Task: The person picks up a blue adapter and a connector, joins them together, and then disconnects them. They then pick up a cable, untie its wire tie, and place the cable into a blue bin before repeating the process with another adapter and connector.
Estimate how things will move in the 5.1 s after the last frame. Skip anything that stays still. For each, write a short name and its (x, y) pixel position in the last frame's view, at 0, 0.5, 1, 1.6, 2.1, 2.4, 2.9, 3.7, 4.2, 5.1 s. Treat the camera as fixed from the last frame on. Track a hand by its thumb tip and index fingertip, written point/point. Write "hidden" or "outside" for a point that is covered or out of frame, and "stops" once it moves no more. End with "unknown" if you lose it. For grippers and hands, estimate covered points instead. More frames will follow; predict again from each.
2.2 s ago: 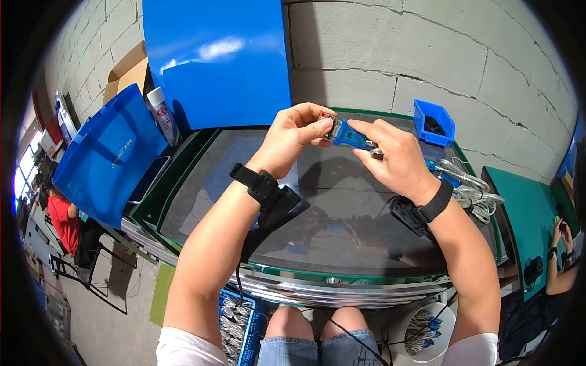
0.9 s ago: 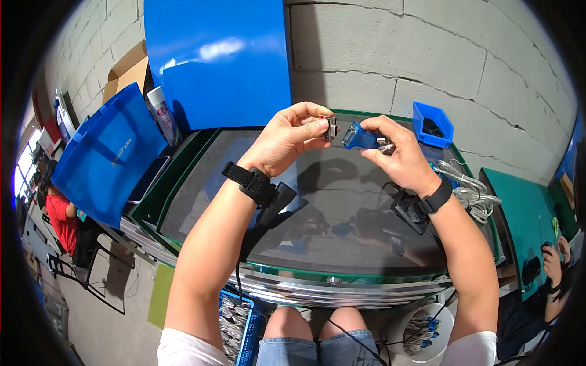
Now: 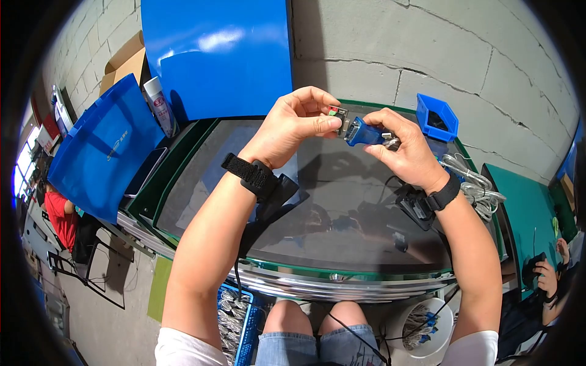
blue adapter with coiled silver cable: (366, 134) (367, 133) (364, 134) (361, 128) (382, 149) (380, 154) (366, 154) (355, 156) (351, 158) (350, 156)
green terminal connector board: (340, 121) (342, 122) (339, 123) (324, 107) (318, 104) (311, 98) (290, 113) (288, 94) (283, 97) (274, 106)
left hand: (342, 120)/(337, 107) (346, 125)/(340, 110) (347, 126)/(337, 115) (346, 122)/(340, 109) (329, 102)/(331, 109) (333, 101)/(340, 100) (355, 148)/(349, 136) (359, 141)/(353, 118) (358, 153)/(354, 123) (356, 160)/(354, 135)
right hand: (370, 149)/(366, 124) (370, 148)/(365, 122) (369, 148)/(363, 124) (372, 140)/(375, 116) (375, 148)/(372, 129) (370, 142)/(370, 126) (367, 138)/(369, 119) (365, 140)/(365, 122) (370, 136)/(368, 113) (371, 136)/(363, 126)

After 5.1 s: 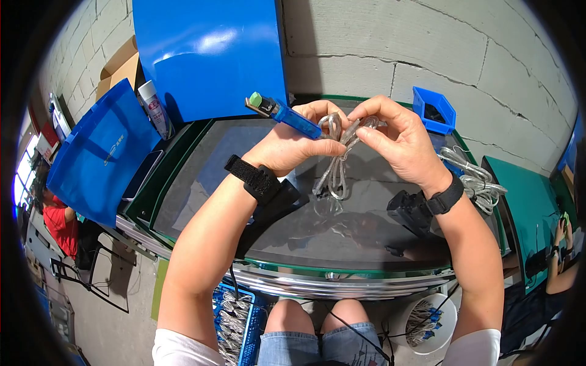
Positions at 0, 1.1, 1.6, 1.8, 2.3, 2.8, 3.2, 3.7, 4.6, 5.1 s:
blue adapter with coiled silver cable: (341, 151) (335, 147) (325, 119) (322, 114) (318, 114) (317, 115) (316, 115) (314, 112) stops
green terminal connector board: (261, 103) (262, 97) (224, 101) (223, 104) (229, 111) (230, 111) (232, 112) (240, 111) hidden hidden
left hand: (347, 154)/(344, 129) (348, 139)/(343, 117) (327, 104)/(324, 94) (317, 93)/(321, 89) (340, 129)/(335, 117) (337, 125)/(334, 114) (333, 130)/(332, 114) (326, 122)/(329, 109) (342, 154)/(343, 142) (338, 166)/(342, 144)
right hand: (362, 129)/(352, 119) (359, 127)/(366, 115) (358, 124)/(355, 113) (345, 146)/(343, 137) (347, 139)/(349, 141) (347, 145)/(341, 133) (354, 137)/(345, 128) (349, 156)/(338, 124) (359, 133)/(353, 118) (354, 142)/(349, 128)

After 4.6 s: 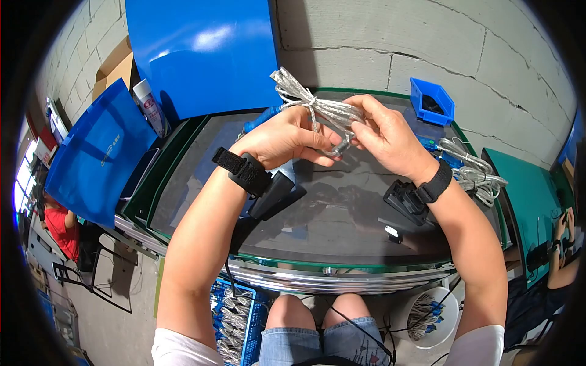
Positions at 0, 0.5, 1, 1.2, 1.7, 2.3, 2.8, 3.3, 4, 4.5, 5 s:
blue adapter with coiled silver cable: (311, 102) (307, 100) (314, 104) (317, 107) (208, 145) (203, 318) (213, 338) hidden hidden hidden hidden
blue adapter with green sticker and silver cable: (429, 145) (429, 145) (429, 145) (429, 145) (429, 145) hidden hidden hidden (423, 143) (384, 106) (362, 119)
green terminal connector board: hidden hidden hidden hidden hidden hidden hidden hidden (404, 140) (349, 98) (332, 104)
left hand: (336, 145)/(338, 133) (333, 158)/(337, 136) (339, 135)/(347, 121) (323, 93)/(340, 114) (206, 119)/(233, 110) (208, 317)/(207, 320) (219, 339)/(208, 341) (190, 302)/(187, 298) (354, 99)/(350, 87) (341, 111)/(339, 90) (339, 121)/(343, 86)
right hand: (354, 123)/(348, 109) (349, 133)/(343, 119) (355, 137)/(349, 119) (354, 138)/(349, 120) (349, 160)/(342, 147) (343, 163)/(338, 154) (345, 161)/(338, 148) (344, 165)/(336, 153) (435, 149)/(430, 125) (394, 118)/(382, 95) (369, 133)/(358, 105)

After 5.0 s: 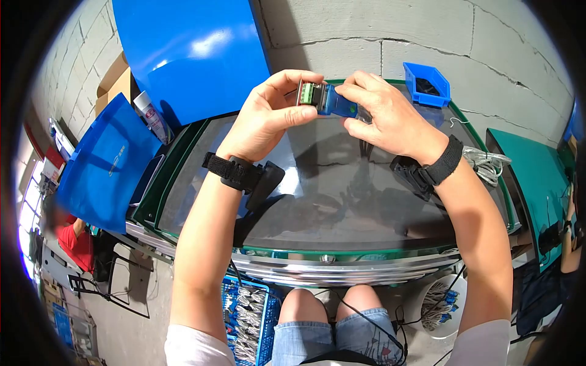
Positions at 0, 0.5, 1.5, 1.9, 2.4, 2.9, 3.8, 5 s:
blue adapter with green sticker and silver cable: (341, 104) (330, 97) (353, 116) (352, 102) (329, 114) (333, 116) (329, 122) (331, 105)
green terminal connector board: (310, 94) (297, 84) (322, 118) (318, 90) (304, 96) (305, 98) (314, 109) (305, 100)
left hand: (316, 109)/(319, 75) (302, 95)/(302, 65) (293, 88)/(310, 87) (307, 93)/(311, 79) (293, 88)/(292, 98) (294, 89)/(292, 100) (300, 112)/(305, 93) (311, 103)/(308, 93)
right hand: (353, 118)/(338, 92) (347, 117)/(341, 92) (348, 86)/(346, 108) (349, 76)/(350, 103) (335, 94)/(339, 132) (334, 99)/(337, 135) (323, 147)/(318, 121) (336, 121)/(338, 99)

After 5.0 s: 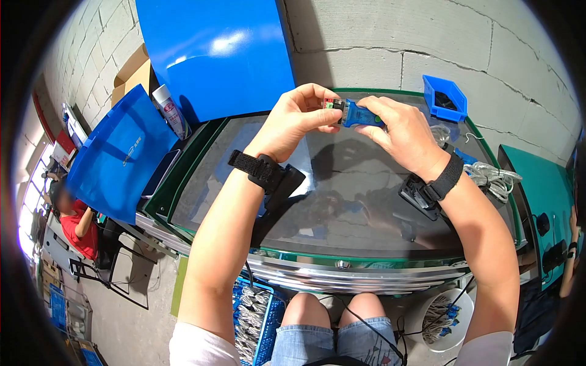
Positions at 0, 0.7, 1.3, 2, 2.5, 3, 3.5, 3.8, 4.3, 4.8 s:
blue adapter with green sticker and silver cable: (361, 115) (359, 112) (358, 114) (362, 110) (368, 109) (374, 112) (369, 114) (366, 112) (361, 115) (367, 116)
left hand: (340, 112)/(337, 101) (336, 105)/(332, 97) (332, 103)/(330, 100) (325, 98)/(325, 93) (323, 96)/(331, 86) (329, 106)/(336, 87) (335, 110)/(338, 89) (340, 109)/(336, 92) (343, 112)/(334, 101) (353, 116)/(345, 98)
right hand: (361, 130)/(365, 110) (365, 126)/(367, 104) (365, 128)/(367, 111) (371, 122)/(375, 105) (368, 125)/(366, 100) (369, 125)/(367, 101) (373, 125)/(366, 101) (375, 125)/(364, 99) (371, 128)/(364, 104) (366, 131)/(366, 112)

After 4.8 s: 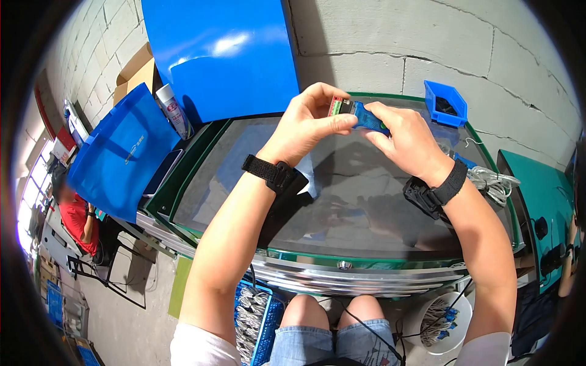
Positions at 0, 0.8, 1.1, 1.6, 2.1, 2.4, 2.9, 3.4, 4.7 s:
blue adapter with green sticker and silver cable: (370, 120) (348, 116) (351, 116) (361, 121) (360, 122) (362, 127) (359, 130) (356, 128) (333, 110)
green terminal connector board: (342, 108) (312, 83) (311, 77) (280, 86) (275, 90) (276, 93) (275, 91) (272, 88) hidden
left hand: (357, 119)/(349, 102) (318, 87)/(321, 82) (324, 87)/(330, 87) (335, 96)/(339, 92) (349, 114)/(349, 96) (351, 118)/(347, 112) (351, 112)/(345, 117) (346, 107)/(339, 104) (342, 115)/(346, 105)
right hand: (369, 135)/(369, 116) (364, 141)/(364, 130) (361, 139)/(364, 128) (358, 138)/(353, 105) (359, 131)/(357, 105) (363, 130)/(359, 105) (370, 126)/(361, 104) (362, 128)/(360, 98) (375, 109)/(368, 103)

